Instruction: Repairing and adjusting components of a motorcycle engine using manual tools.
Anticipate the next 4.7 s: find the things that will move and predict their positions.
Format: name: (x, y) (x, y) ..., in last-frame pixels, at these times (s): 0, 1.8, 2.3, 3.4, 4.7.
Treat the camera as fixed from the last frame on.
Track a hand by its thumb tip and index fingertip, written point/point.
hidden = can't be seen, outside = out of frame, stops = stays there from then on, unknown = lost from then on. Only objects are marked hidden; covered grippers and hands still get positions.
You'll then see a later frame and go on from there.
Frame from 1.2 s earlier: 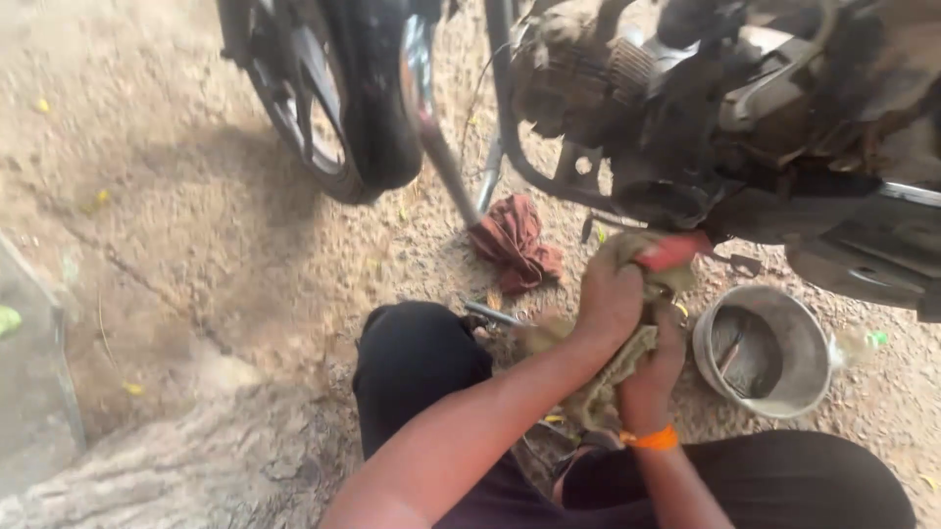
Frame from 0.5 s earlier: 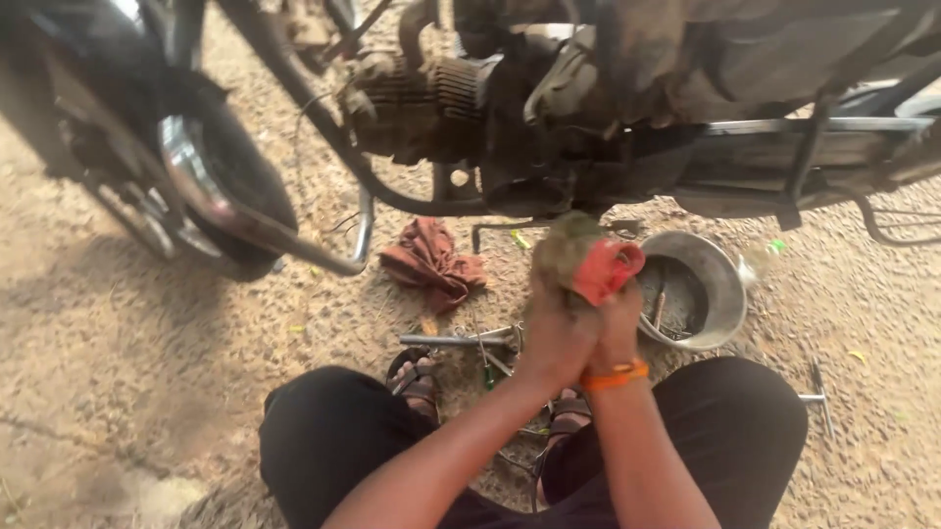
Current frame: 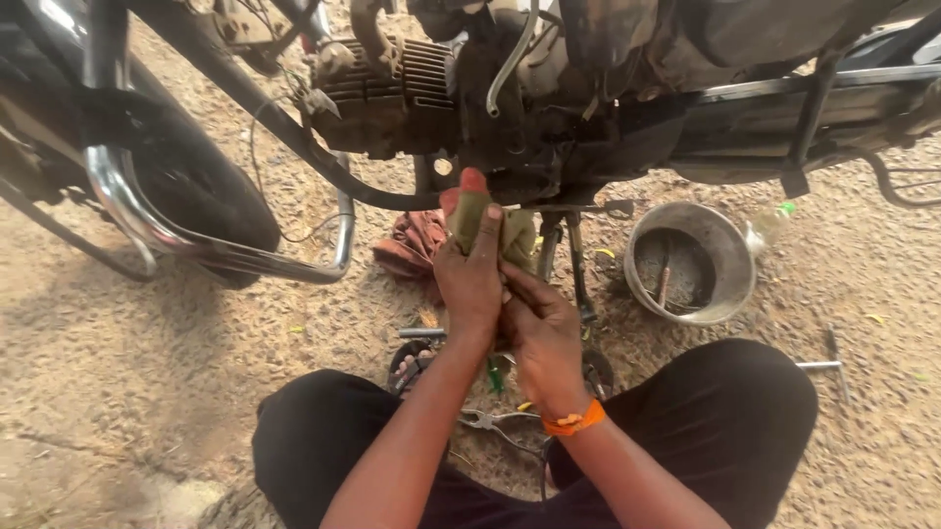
olive green rag with red patch: (488, 223) (472, 279) (437, 280) hidden hidden
orange oil can: hidden hidden hidden (279, 496) (190, 413)
right hand: (507, 298)/(501, 266) (468, 323)/(465, 289) (508, 300)/(489, 293) (569, 324)/(572, 317) (546, 362)/(550, 352)

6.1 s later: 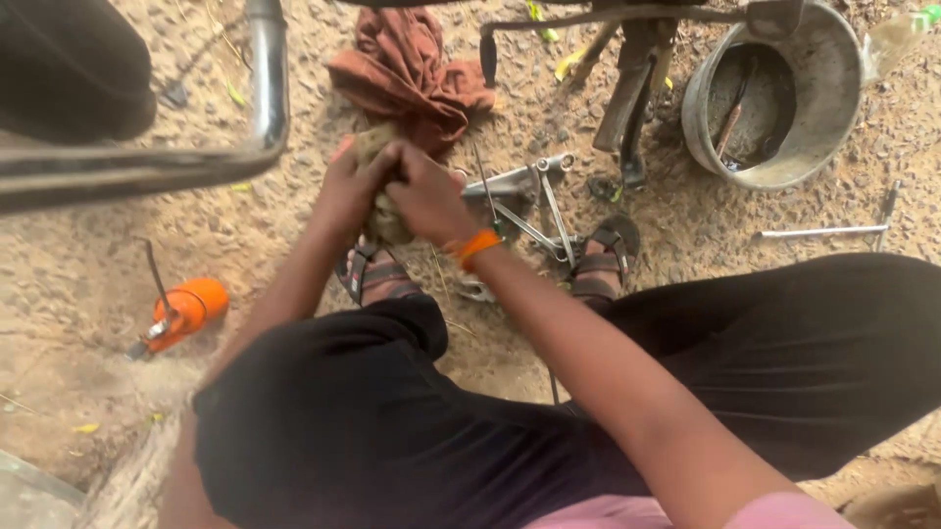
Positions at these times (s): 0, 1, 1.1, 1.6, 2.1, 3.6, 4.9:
olive green rag with red patch: (379, 184) (258, 220) (247, 224) (274, 224) (290, 226) (231, 187) (278, 189)
reddish-brown rag: (409, 76) (231, 163) (170, 146) (213, 150) (235, 156) (287, 140) (302, 122)
bunch of steel wrenches and pipe: (522, 191) (522, 191) (522, 191) (495, 186) (488, 99) (511, 95) (511, 95)
green screwdriver handle: (498, 235) (498, 235) (498, 235) (498, 235) (514, 178) (489, 158) (489, 158)
left hand: (389, 151)/(396, 155) (290, 163)/(242, 140) (276, 166)/(224, 145) (243, 177)/(178, 170) (228, 189)/(171, 195) (326, 211)/(278, 161) (378, 165)/(259, 101)
right hand: (389, 186)/(382, 150) (304, 231)/(296, 201) (360, 199)/(361, 170) (489, 197)/(498, 185) (482, 106)/(488, 106) (574, 190)/(585, 169) (473, 257)/(475, 245)

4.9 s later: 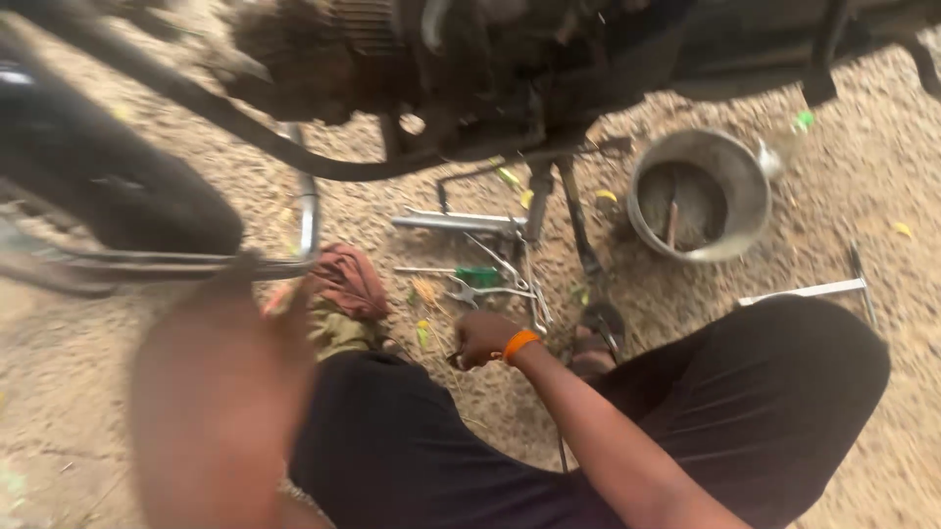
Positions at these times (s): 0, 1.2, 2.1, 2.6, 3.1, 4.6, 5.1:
small black gasket: hidden (456, 143) (373, 156) (394, 157) (409, 156) (424, 147) (437, 149)
left hand: (310, 288)/(260, 270) (426, 153)/(433, 132) (324, 150)/(337, 131) (358, 161)/(359, 140) (380, 173)/(380, 154) (422, 186)/(410, 158) (428, 180)/(419, 162)
right hand: (469, 360)/(471, 350) (483, 154)/(485, 125) (407, 171)/(421, 156) (433, 175)/(442, 145) (452, 165)/(463, 136) (421, 174)/(447, 93) (472, 135)/(473, 100)

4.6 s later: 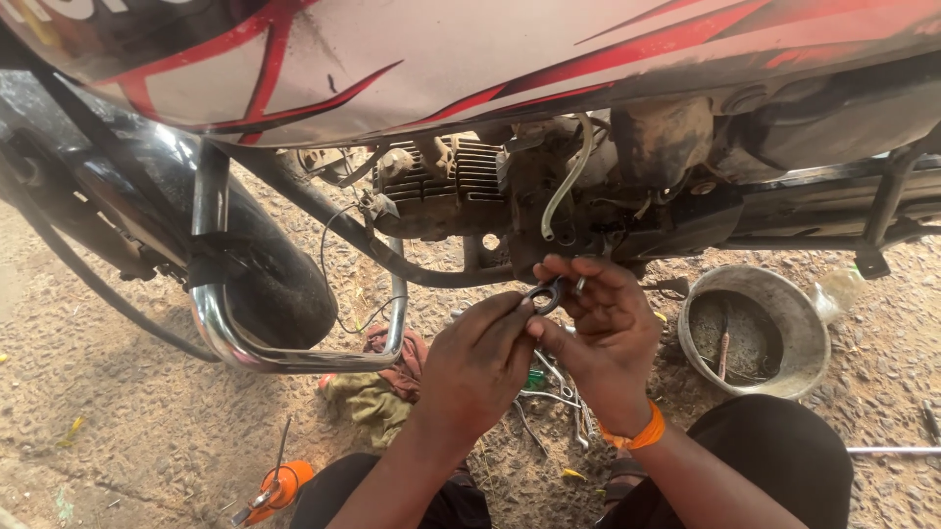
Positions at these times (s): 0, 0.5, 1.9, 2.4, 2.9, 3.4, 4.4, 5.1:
green screwdriver handle: (535, 379) (535, 379) (535, 379) (535, 379) (487, 375) (453, 372) (459, 353) (459, 353)
long steel screwdriver shaft: (450, 368) (450, 368) (450, 368) (450, 368) (465, 399) (472, 414) (472, 438) (649, 295)
small black gasket: (543, 298) (550, 297) (551, 290) (436, 251) (424, 264) (410, 277) (426, 294) (559, 335)
left hand: (533, 329)/(526, 304) (537, 322)/(532, 306) (525, 315)/(520, 302) (430, 273)/(439, 280) (446, 295)/(440, 282) (416, 281)/(415, 272) (441, 292)/(437, 291) (553, 344)/(554, 336)
right hand: (538, 323)/(572, 259) (584, 290)/(588, 260) (591, 298)/(582, 258) (487, 392)/(494, 389) (434, 358)/(434, 363) (470, 386)/(461, 385) (472, 430)/(460, 416) (609, 324)/(613, 314)

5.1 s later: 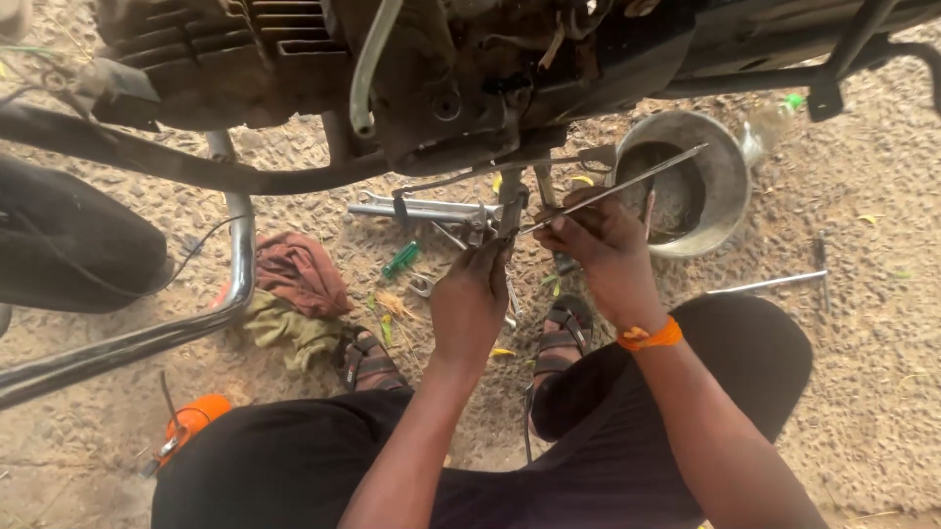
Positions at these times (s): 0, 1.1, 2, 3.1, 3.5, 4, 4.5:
long steel screwdriver shaft: (615, 188) (586, 194) (603, 191) (609, 203) (616, 191) (618, 194) (601, 199)
right hand: (564, 220)/(568, 208) (535, 236)/(542, 221) (541, 228)/(548, 215) (532, 237)/(542, 225) (547, 225)/(555, 213) (537, 230)/(545, 220) (533, 236)/(541, 221)

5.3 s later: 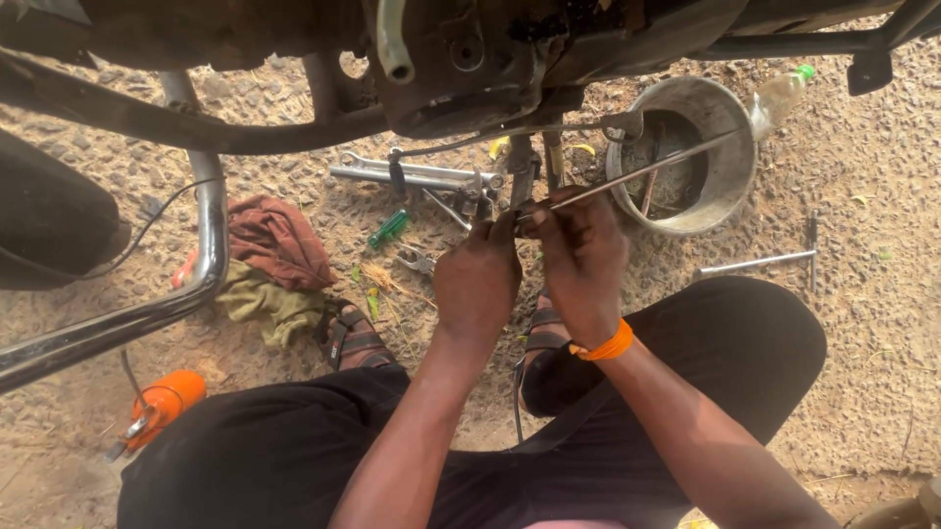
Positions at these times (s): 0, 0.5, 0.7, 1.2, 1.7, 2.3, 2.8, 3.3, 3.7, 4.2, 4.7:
long steel screwdriver shaft: (629, 175) (624, 175) (634, 170) (623, 166) (660, 164) (663, 164) (728, 199) (705, 210) (714, 210) (708, 205) (742, 186)
small black gasket: (520, 222) (519, 221) (521, 221) (520, 217) (597, 254) (596, 255) (524, 219) (526, 220) (521, 223) (523, 225) (533, 229)
left hand: (504, 237)/(508, 219) (504, 232)/(507, 220) (503, 232)/(507, 217) (509, 231)/(519, 215) (571, 269)/(579, 248) (563, 273)/(576, 244) (495, 219)/(525, 202) (501, 222)/(524, 210) (501, 224)/(521, 216) (505, 225)/(525, 214) (511, 228)/(533, 215)
right hand: (542, 209)/(554, 197) (542, 211)/(552, 196) (548, 205)/(559, 192) (563, 192)/(573, 185) (570, 202)/(578, 192) (573, 208)/(584, 191) (600, 229)/(616, 207) (579, 235)/(598, 215) (581, 228)/(596, 212) (580, 224)/(594, 205) (606, 219)/(621, 199)

